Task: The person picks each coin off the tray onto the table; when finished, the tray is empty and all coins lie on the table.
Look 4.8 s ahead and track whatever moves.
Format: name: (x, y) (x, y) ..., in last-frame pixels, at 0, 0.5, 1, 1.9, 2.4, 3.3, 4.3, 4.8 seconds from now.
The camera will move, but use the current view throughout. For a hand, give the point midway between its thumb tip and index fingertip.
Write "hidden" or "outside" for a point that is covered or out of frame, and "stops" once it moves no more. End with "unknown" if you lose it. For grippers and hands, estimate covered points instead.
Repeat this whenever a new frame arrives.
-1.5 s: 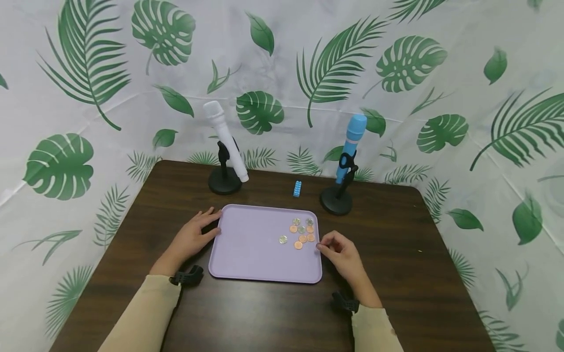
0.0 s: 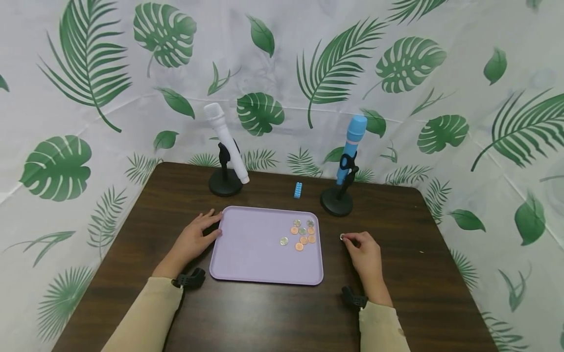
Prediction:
copper coin: (312, 239) (312, 239) (312, 239) (312, 239) (312, 240) (312, 241) (314, 245) (338, 237)
right hand: (346, 237) (346, 235) (342, 236) (329, 237) (312, 243) (311, 243) (314, 247) (330, 236)

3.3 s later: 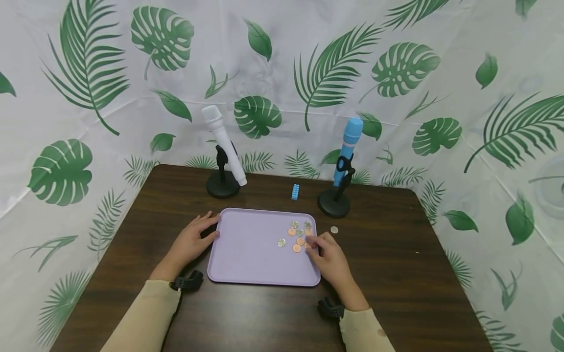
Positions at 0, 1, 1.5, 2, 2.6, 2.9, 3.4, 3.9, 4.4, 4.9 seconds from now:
copper coin: (309, 242) (311, 246) (335, 238) (359, 230) (347, 234) stops
right hand: (308, 244) (312, 249) (327, 237) (363, 229) (353, 235) (353, 235) (351, 235) (351, 234) (354, 233) (310, 243)

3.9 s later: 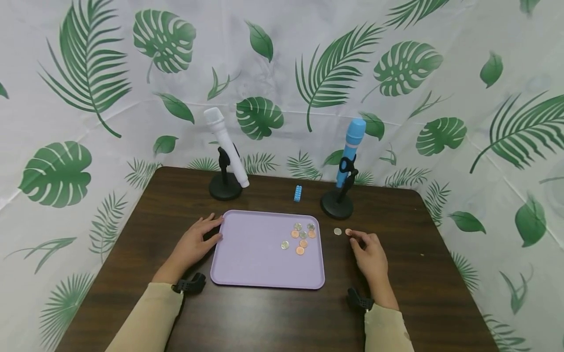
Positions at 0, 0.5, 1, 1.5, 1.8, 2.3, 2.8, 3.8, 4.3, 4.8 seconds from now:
copper coin: (300, 250) (300, 250) (300, 250) (299, 251) (300, 253) (300, 248) (334, 232) (362, 234) stops
right hand: (354, 235) (357, 234) (312, 244) (300, 254) (302, 255) (302, 252) (337, 234) (367, 232) stops

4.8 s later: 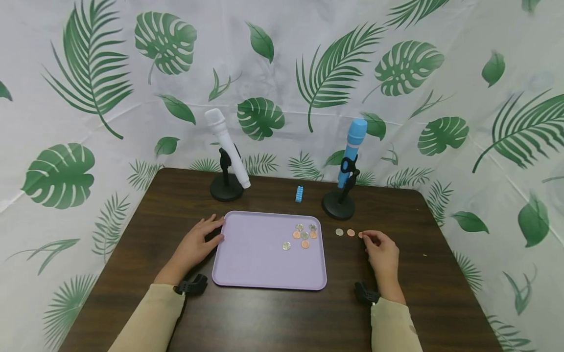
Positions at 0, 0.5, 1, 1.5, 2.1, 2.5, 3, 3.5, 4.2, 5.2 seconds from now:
silver coin: (286, 245) (286, 245) (286, 245) (286, 245) (286, 245) (286, 245) (286, 245) (289, 258) (291, 263) (295, 257)
right hand: (366, 234) (364, 234) (365, 235) (366, 235) (382, 226) (339, 230) (296, 245) (290, 258) (292, 264) (299, 256)

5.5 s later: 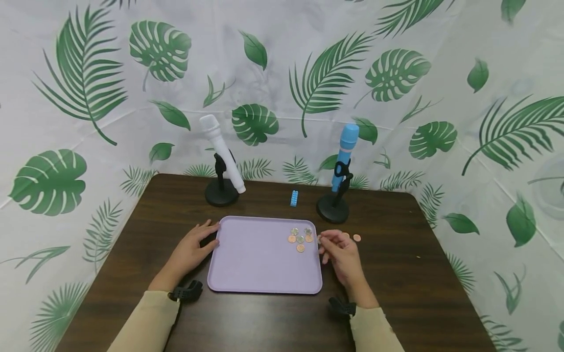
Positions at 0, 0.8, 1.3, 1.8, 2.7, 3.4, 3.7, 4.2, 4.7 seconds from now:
silver coin: (319, 238) (379, 233) (369, 237) stops
right hand: (325, 238) (384, 232) (375, 235) (374, 236) (379, 236) (334, 233) (311, 242) (309, 243) (308, 248)

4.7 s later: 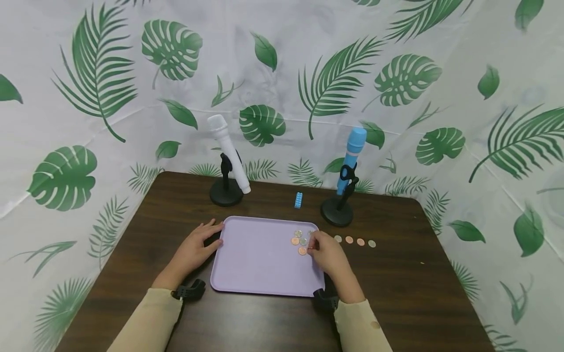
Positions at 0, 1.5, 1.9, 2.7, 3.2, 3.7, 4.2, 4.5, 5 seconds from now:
copper coin: (311, 246) (391, 243) (383, 243) stops
right hand: (312, 250) (394, 243) (388, 241) (388, 244) (387, 245) (389, 242) (396, 235) (346, 235) (308, 246)

